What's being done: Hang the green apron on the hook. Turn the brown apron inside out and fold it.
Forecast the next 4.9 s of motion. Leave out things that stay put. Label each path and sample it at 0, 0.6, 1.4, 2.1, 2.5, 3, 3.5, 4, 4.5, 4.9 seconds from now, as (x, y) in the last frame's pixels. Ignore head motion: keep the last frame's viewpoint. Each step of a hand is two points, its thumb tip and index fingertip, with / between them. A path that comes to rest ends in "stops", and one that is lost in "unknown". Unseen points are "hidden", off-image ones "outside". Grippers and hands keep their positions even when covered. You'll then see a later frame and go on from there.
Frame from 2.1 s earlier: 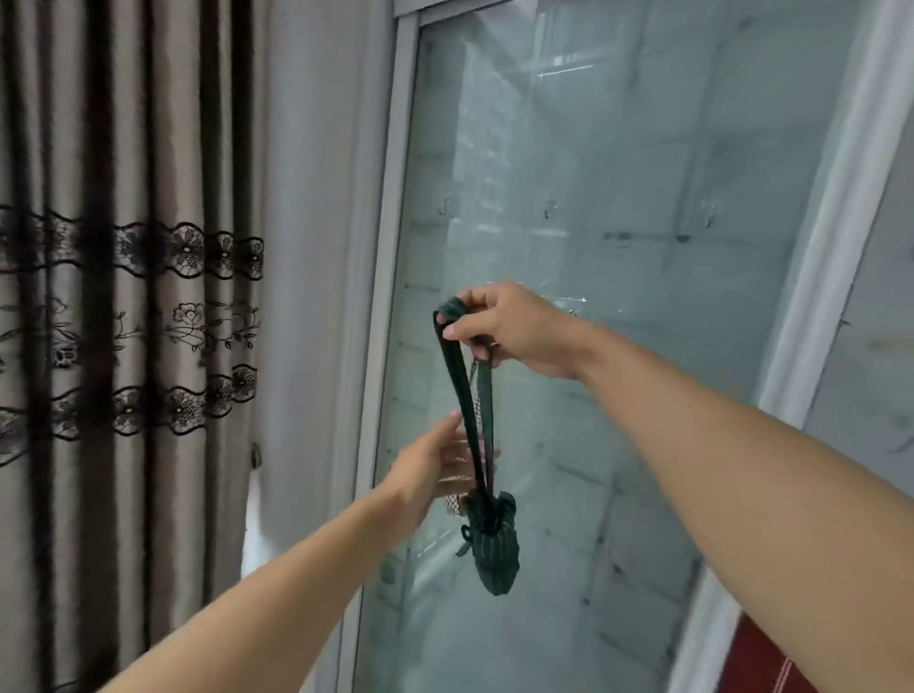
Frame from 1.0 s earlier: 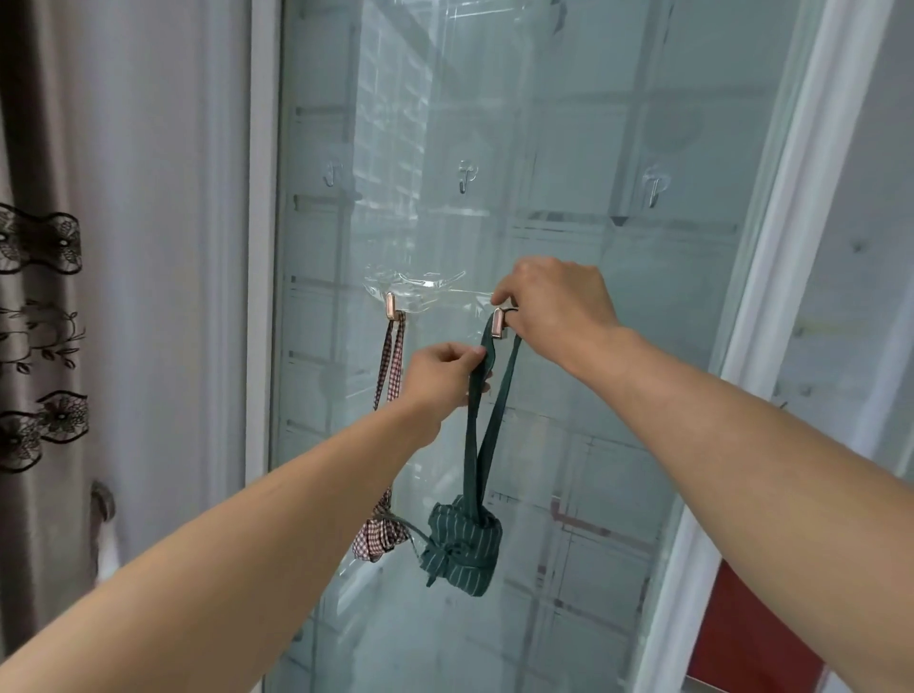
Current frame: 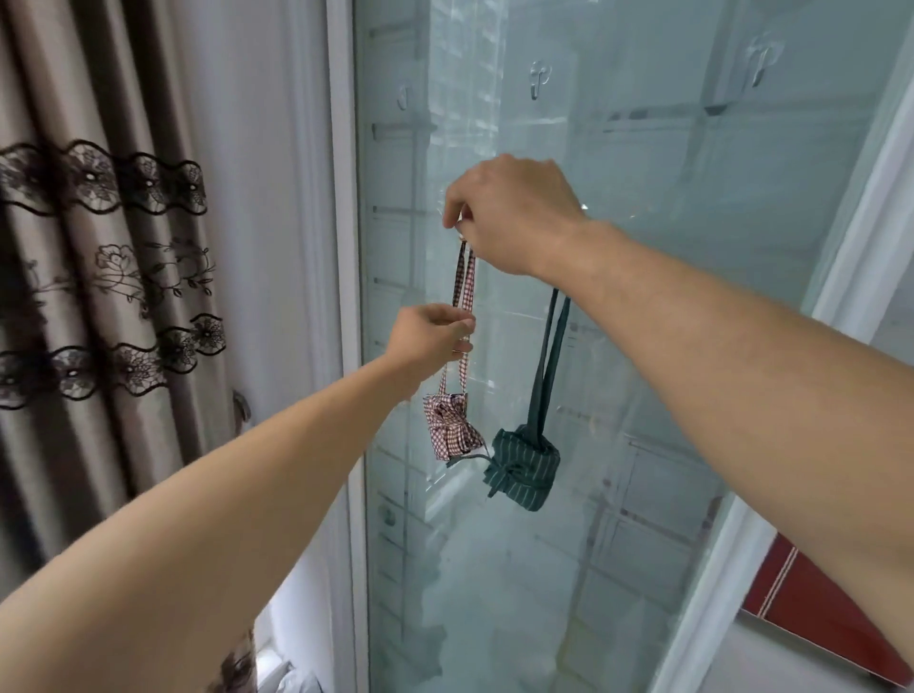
left hand: (469, 324)/(469, 326) outside unknown
right hand: (473, 214)/(447, 220) outside unknown

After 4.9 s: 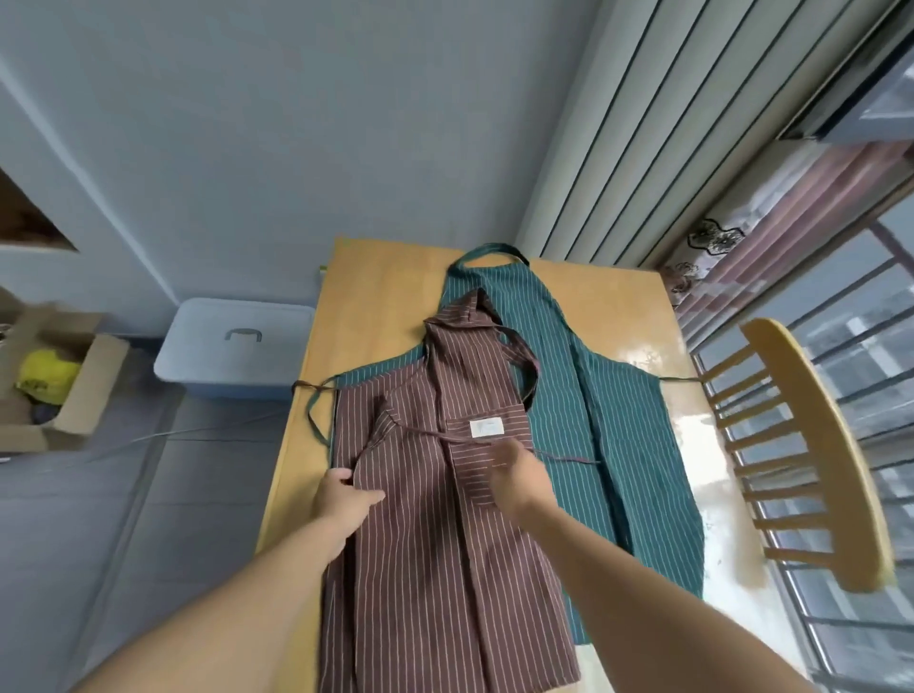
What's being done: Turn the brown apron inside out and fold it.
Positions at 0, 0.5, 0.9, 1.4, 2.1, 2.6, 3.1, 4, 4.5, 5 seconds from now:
brown striped apron: (440, 514) (434, 491) (448, 478) (453, 464) (447, 455) (444, 444) (440, 450) (428, 477) (429, 487) (437, 495)
left hand: (381, 495)/(349, 475) (357, 393)/(351, 390) (409, 427)/(381, 399) (411, 426)/(383, 404) (416, 425)/(384, 400) (414, 425)/(382, 401) (411, 424)/(390, 401) (212, 363)/(161, 403) (408, 375)/(393, 372) (427, 512)/(420, 460)
right hand: (499, 471)/(495, 446) (501, 331)/(514, 310) (496, 295)/(487, 297) (501, 245)/(514, 274) (492, 248)/(490, 235) (504, 209)/(481, 174) (458, 229)/(440, 186) (489, 326)/(496, 333) (494, 382)/(510, 389) (506, 585)/(526, 590)

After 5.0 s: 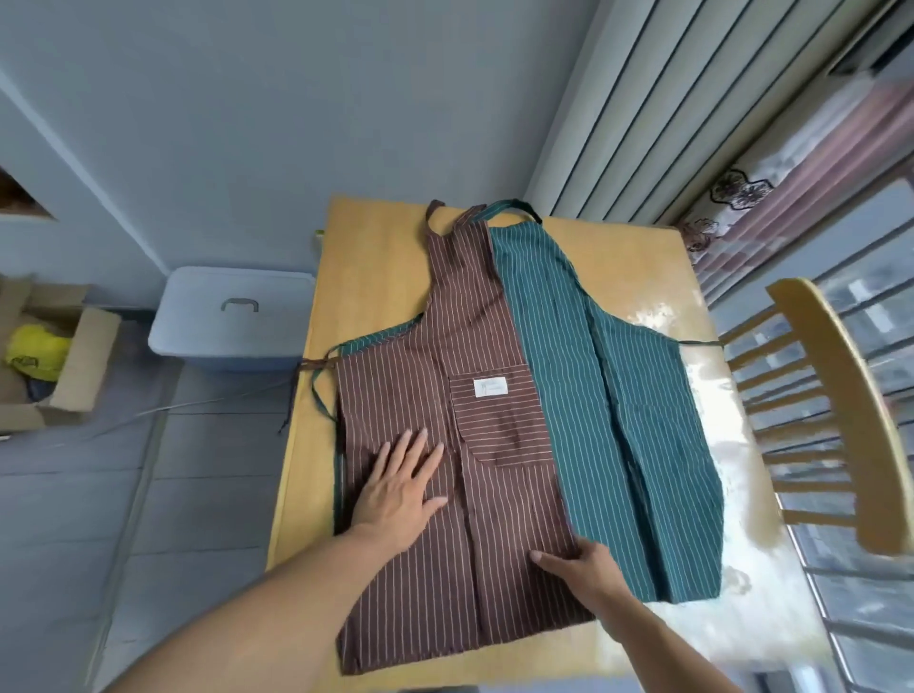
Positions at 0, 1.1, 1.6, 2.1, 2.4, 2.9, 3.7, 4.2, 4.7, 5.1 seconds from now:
brown striped apron: (450, 464) (398, 469) (396, 465) (392, 426) (394, 407) (402, 407) (407, 396) (406, 383) (407, 386) (396, 440)
left hand: (446, 490)/(436, 436) (395, 533)/(410, 543) (376, 446)/(356, 454) (380, 308)/(370, 330) (374, 253)/(355, 244) (426, 400)/(379, 349) (432, 418)/(385, 358) (434, 421)/(394, 351) (436, 423)/(392, 368) (423, 629)/(435, 564)
right hand: (530, 563)/(549, 566) (425, 611)/(420, 595) (395, 630)/(426, 656) (412, 487)/(389, 453) (411, 487)/(388, 449) (430, 316)/(440, 317) (418, 294)/(417, 289) (385, 242)/(378, 236) (423, 349)/(451, 339) (449, 514)/(471, 494)

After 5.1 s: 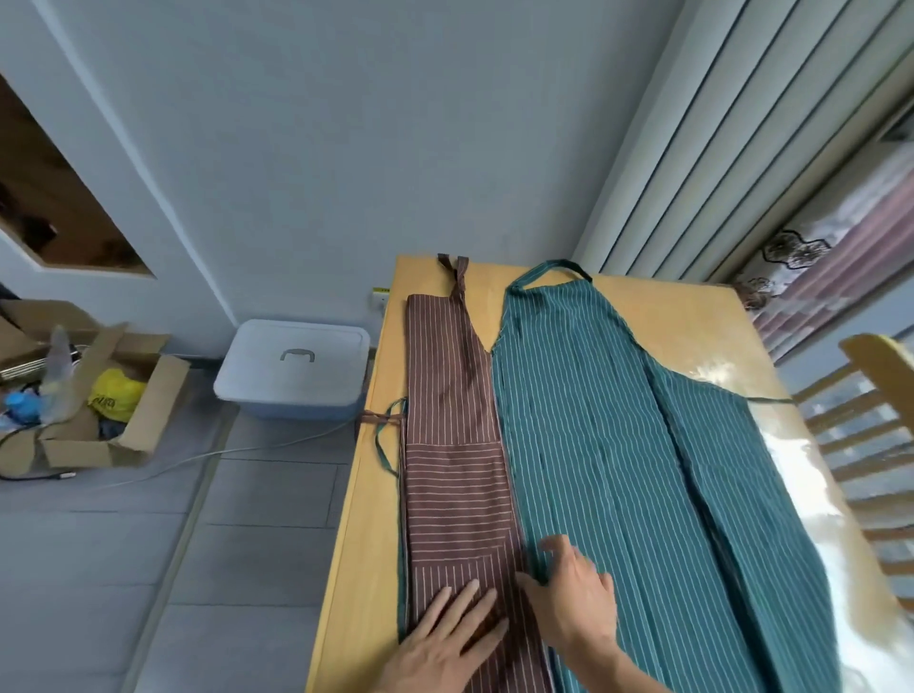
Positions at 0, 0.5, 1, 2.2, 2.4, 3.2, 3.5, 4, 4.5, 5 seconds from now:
brown striped apron: (457, 486) (457, 522) (439, 619) (445, 481) (444, 486) (437, 495) (438, 495) (434, 455) (442, 436) (445, 424)
left hand: outside/(495, 629) outside/(493, 668) outside (414, 390)/(412, 405) (420, 386)/(401, 388) (332, 592)/(324, 597) (389, 640)/(414, 551) (403, 499)/(386, 523) (414, 452)/(411, 437) (411, 409)/(400, 410)
right hand: (514, 569)/(537, 549) outside/(529, 628) unknown

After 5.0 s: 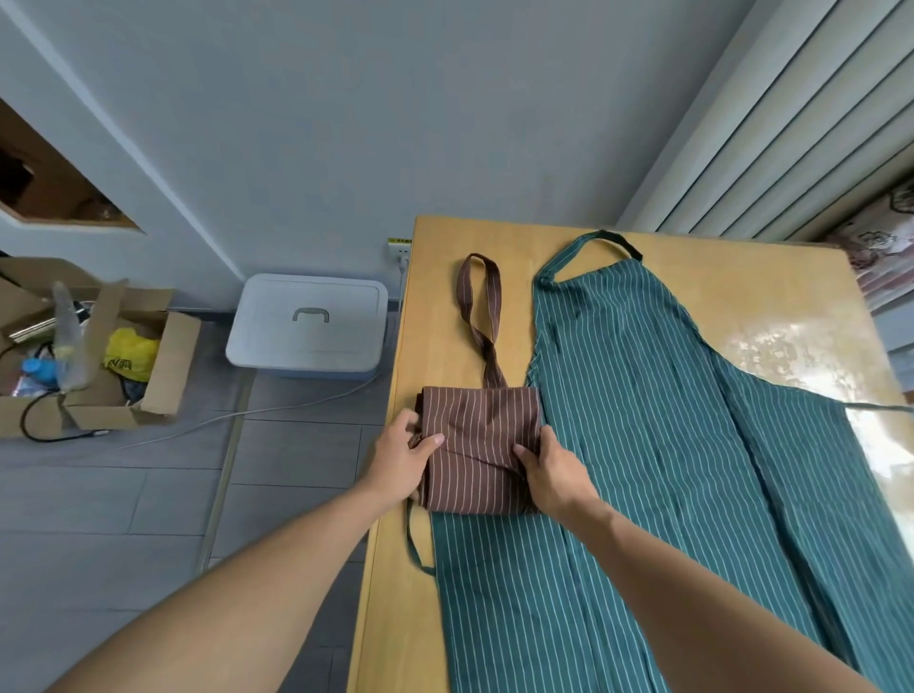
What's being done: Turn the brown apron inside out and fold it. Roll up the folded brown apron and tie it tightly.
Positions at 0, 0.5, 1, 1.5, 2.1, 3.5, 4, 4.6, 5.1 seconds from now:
brown striped apron: (480, 449) (474, 442) (475, 443) (476, 528) (479, 560) (539, 587) (663, 637) (824, 685) outside
left hand: (440, 432)/(427, 431) (474, 512)/(459, 420) (440, 499)/(459, 425) (410, 571)/(447, 532) (437, 545)/(417, 568) (551, 576)/(541, 557) (645, 582)/(640, 608) outside/(720, 564) outside
right hand: (521, 441)/(531, 449) (471, 491)/(479, 443) (512, 483)/(480, 439) (529, 560)/(507, 539) (518, 544)/(530, 558) (568, 554)/(600, 502) outside/(730, 558) outside/(879, 665) outside

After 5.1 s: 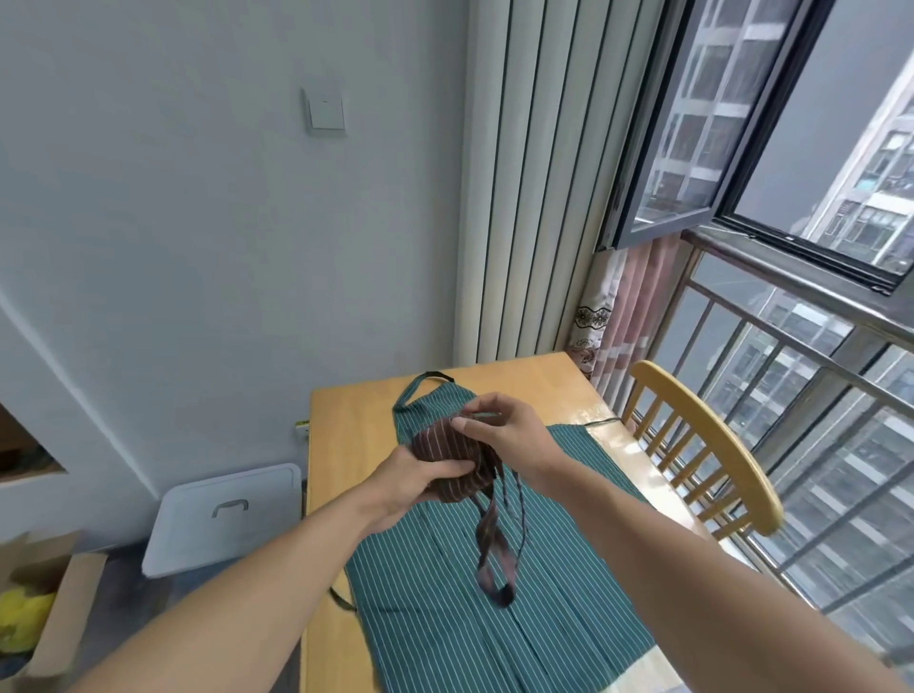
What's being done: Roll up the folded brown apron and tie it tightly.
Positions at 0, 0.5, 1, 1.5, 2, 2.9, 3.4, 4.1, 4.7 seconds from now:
brown striped apron: (454, 457) (446, 463) (441, 471) (449, 454) (451, 456) (473, 469) (470, 472) (475, 462) (521, 472)
left hand: (472, 468)/(467, 449) (430, 416)/(458, 450) (450, 458)/(459, 456) (453, 468)/(456, 448) (454, 456)/(468, 447) (460, 414)/(474, 431) (473, 439)/(469, 444) (477, 432)/(479, 435) (523, 461)/(527, 415)
right hand: (452, 423)/(465, 413) (466, 486)/(458, 431) (477, 504)/(452, 470) (474, 469)/(466, 454) (454, 457)/(457, 436) (472, 432)/(496, 452) (502, 434)/(499, 466) (556, 434)/(541, 439) (563, 426)/(546, 434)

